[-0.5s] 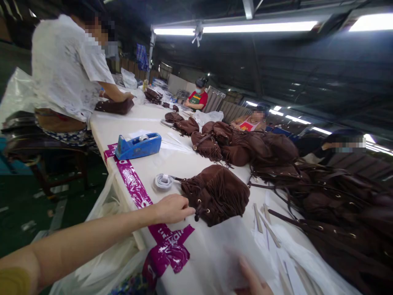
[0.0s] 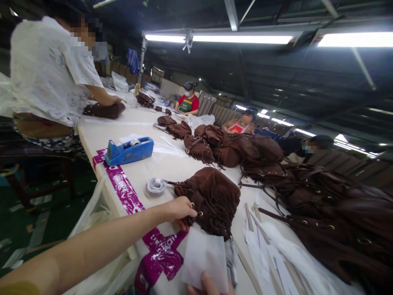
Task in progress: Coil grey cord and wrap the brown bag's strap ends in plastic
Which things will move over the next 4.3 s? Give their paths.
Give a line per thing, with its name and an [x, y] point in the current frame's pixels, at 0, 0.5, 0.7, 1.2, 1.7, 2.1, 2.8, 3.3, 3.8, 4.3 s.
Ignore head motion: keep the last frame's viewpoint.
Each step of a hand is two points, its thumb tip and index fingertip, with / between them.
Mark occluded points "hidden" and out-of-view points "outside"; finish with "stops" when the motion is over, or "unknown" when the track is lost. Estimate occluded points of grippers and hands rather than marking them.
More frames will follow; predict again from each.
white wrapping sheet: hidden [194, 243] [194, 232] [187, 223] [186, 221] [183, 227] [180, 224] [182, 224] [177, 221] [177, 222]
left hand: [199, 214]/[192, 216] [198, 202]/[196, 209] [197, 204]/[195, 216] [192, 211]/[179, 207] [189, 216]/[190, 212] [186, 218]/[188, 215] [188, 220]/[188, 217] [185, 220]/[184, 217] [174, 212]/[184, 218] [174, 214]/[182, 215]

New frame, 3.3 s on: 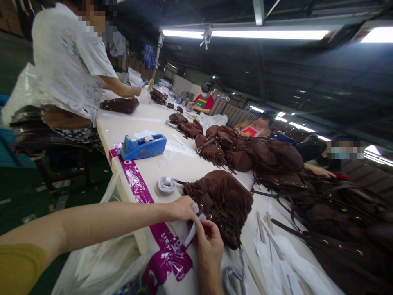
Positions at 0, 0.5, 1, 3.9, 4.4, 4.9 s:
brown fringed bag: [221, 203] [222, 203] [223, 202] [233, 202] [233, 202] [215, 198]
left hand: [196, 222]/[195, 220] [186, 214]/[196, 221] [187, 215]/[194, 218] unknown

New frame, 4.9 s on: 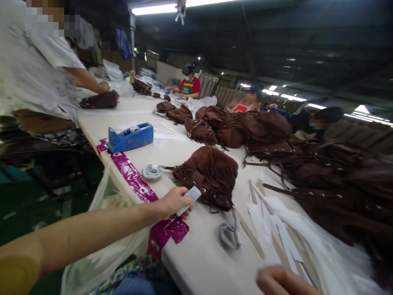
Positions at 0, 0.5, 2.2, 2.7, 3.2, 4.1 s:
white wrapping sheet: [190, 199] [189, 199] [187, 204] [200, 189] [202, 165] [202, 165]
left hand: [191, 204]/[192, 201] [194, 207]/[194, 203] [190, 194]/[187, 202] [198, 196]/[202, 190] [179, 180]/[188, 173] [179, 168]/[188, 165]

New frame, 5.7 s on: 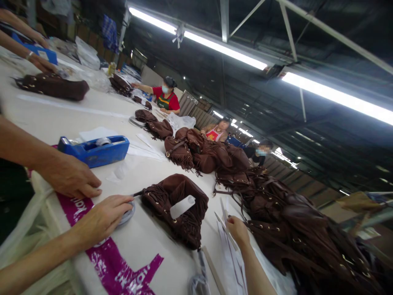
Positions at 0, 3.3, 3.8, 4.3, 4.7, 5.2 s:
brown fringed bag: [179, 152] [187, 158] [173, 208] [175, 211] [173, 211] [179, 208]
coiled grey cord: [125, 213] [130, 123] stops
left hand: [123, 213]/[133, 210] [180, 145]/[178, 147] [179, 176]/[177, 176] [165, 237]/[178, 210] [166, 234]/[179, 218] [176, 224]/[176, 227]

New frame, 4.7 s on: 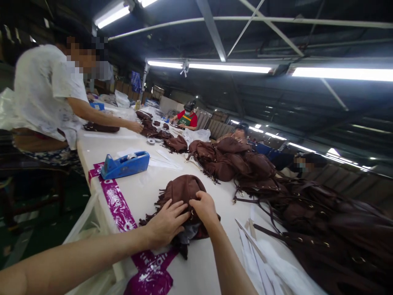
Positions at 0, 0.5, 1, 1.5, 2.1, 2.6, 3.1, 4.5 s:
brown fringed bag: [184, 205] [189, 201] [189, 197] [191, 198] [191, 197] [188, 202] stops
clear plastic sleeve: hidden hidden hidden outside outside [210, 290] [169, 289] [135, 264]
left hand: [181, 227]/[192, 214] [188, 216]/[189, 220] [202, 247]/[201, 249] [200, 254]/[198, 258] [195, 249]/[195, 245] outside [188, 273]/[189, 288] [163, 233]/[155, 235]
right hand: [190, 196]/[193, 200] [204, 239]/[204, 234] [241, 277]/[233, 267] [260, 287]/outside [258, 293]/outside outside [204, 262]/[202, 262] [189, 271]/[187, 272]

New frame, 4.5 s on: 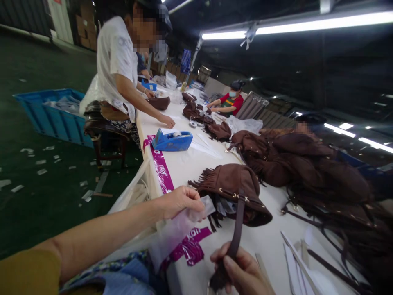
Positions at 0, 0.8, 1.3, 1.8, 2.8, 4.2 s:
clear plastic sleeve: [179, 227] [176, 279] [151, 256] [157, 256] [163, 257] [168, 273]
left hand: [206, 212]/[196, 210] [201, 280]/[189, 284] [180, 239]/[173, 236] [188, 235]/[177, 234] [193, 231]/[185, 243] [197, 248]/[195, 245]
right hand: [227, 258]/[222, 257] [216, 249]/[207, 242] [218, 227]/[215, 219] [210, 227]/[211, 218] [202, 234]/[202, 224] [200, 258]/[202, 261]

